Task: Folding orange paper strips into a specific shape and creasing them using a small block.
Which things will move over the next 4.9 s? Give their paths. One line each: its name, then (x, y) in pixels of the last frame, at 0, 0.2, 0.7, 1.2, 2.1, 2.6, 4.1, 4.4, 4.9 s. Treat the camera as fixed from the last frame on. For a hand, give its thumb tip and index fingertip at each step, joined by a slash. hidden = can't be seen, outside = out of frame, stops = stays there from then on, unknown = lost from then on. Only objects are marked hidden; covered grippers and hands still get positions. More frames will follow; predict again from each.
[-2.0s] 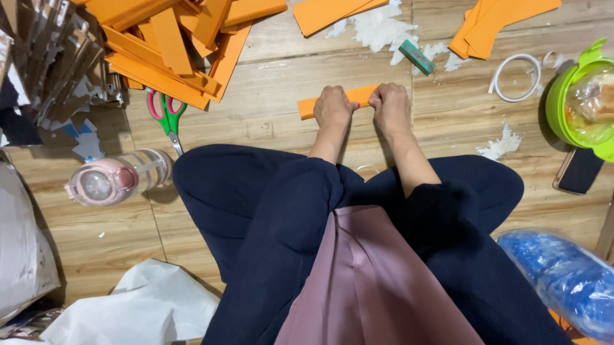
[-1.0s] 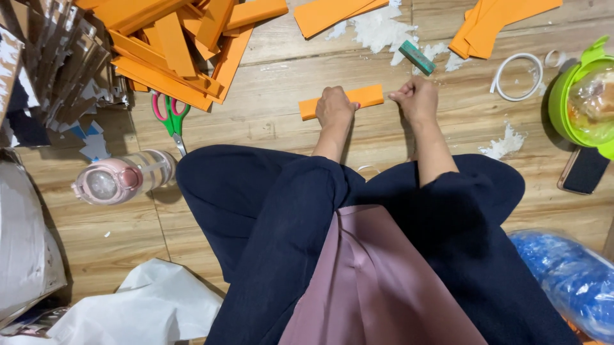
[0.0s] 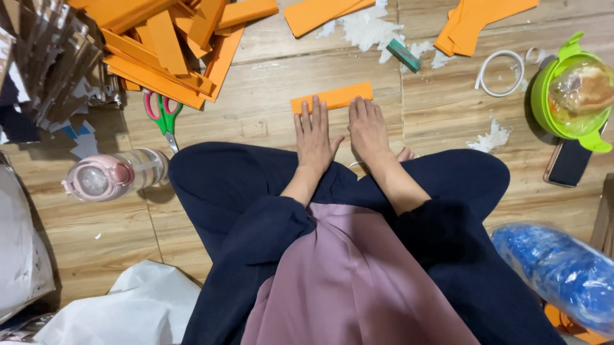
small green block: (404, 55) (404, 55) (404, 55) (404, 55) (389, 57) (352, 97) (338, 112) (342, 138) (341, 130)
left hand: (344, 136)/(322, 103) (345, 140)/(320, 103) (319, 112)/(321, 98) (317, 101)/(323, 74) (340, 121)/(332, 75) (335, 127)/(329, 70) (328, 116)/(323, 66) (324, 105)/(323, 67) (321, 104)/(322, 68)
right hand: (351, 127)/(353, 101) (351, 127)/(353, 99) (348, 120)/(355, 99) (342, 126)/(344, 122) (385, 65)/(388, 40) (352, 103)/(353, 96) (343, 117)/(340, 111) (346, 143)/(348, 136) (342, 134)/(343, 129)

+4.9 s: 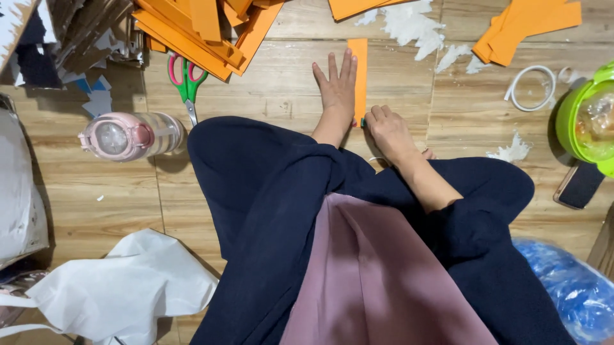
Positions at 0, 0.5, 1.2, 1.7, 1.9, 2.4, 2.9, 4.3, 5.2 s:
folded orange paper strip: (359, 82) (359, 79) (358, 80) (359, 80) (358, 81) (358, 81) (346, 90) (351, 137) (340, 108)
small green block: (364, 123) (370, 35) (362, 73) (365, 32) (361, 69) (362, 121) (373, 134) (432, 161) hidden
left hand: (346, 94)/(353, 57) (352, 118)/(353, 52) (344, 122)/(353, 56) (348, 119)/(353, 53) (348, 119)/(354, 54) (346, 88)/(352, 54) (356, 130)/(333, 72) (373, 279)/(384, 290) (332, 121)/(337, 117)
right hand: (368, 125)/(371, 120) (381, 43)/(380, 36) (367, 78)/(370, 76) (373, 36)/(374, 30) (369, 74)/(370, 68) (369, 123)/(369, 117) (379, 136)/(379, 130) (383, 128)/(385, 136) (394, 111)/(388, 108)

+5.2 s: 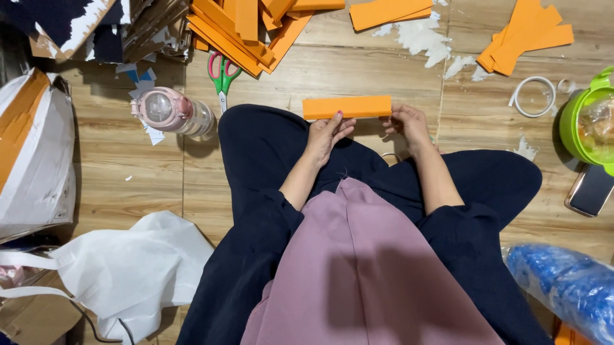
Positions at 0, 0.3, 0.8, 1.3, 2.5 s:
folded orange paper strip: (347, 107) (348, 107) (353, 108) (359, 106) (356, 117)
left hand: (340, 114)/(344, 114) (340, 113)/(345, 114) (344, 115)/(349, 116) (339, 111)/(348, 117) (339, 114)/(343, 100)
right hand: (395, 113)/(389, 110) (398, 102)/(390, 106) (381, 114)/(385, 113) (385, 110)/(386, 114) (390, 110)/(390, 102)

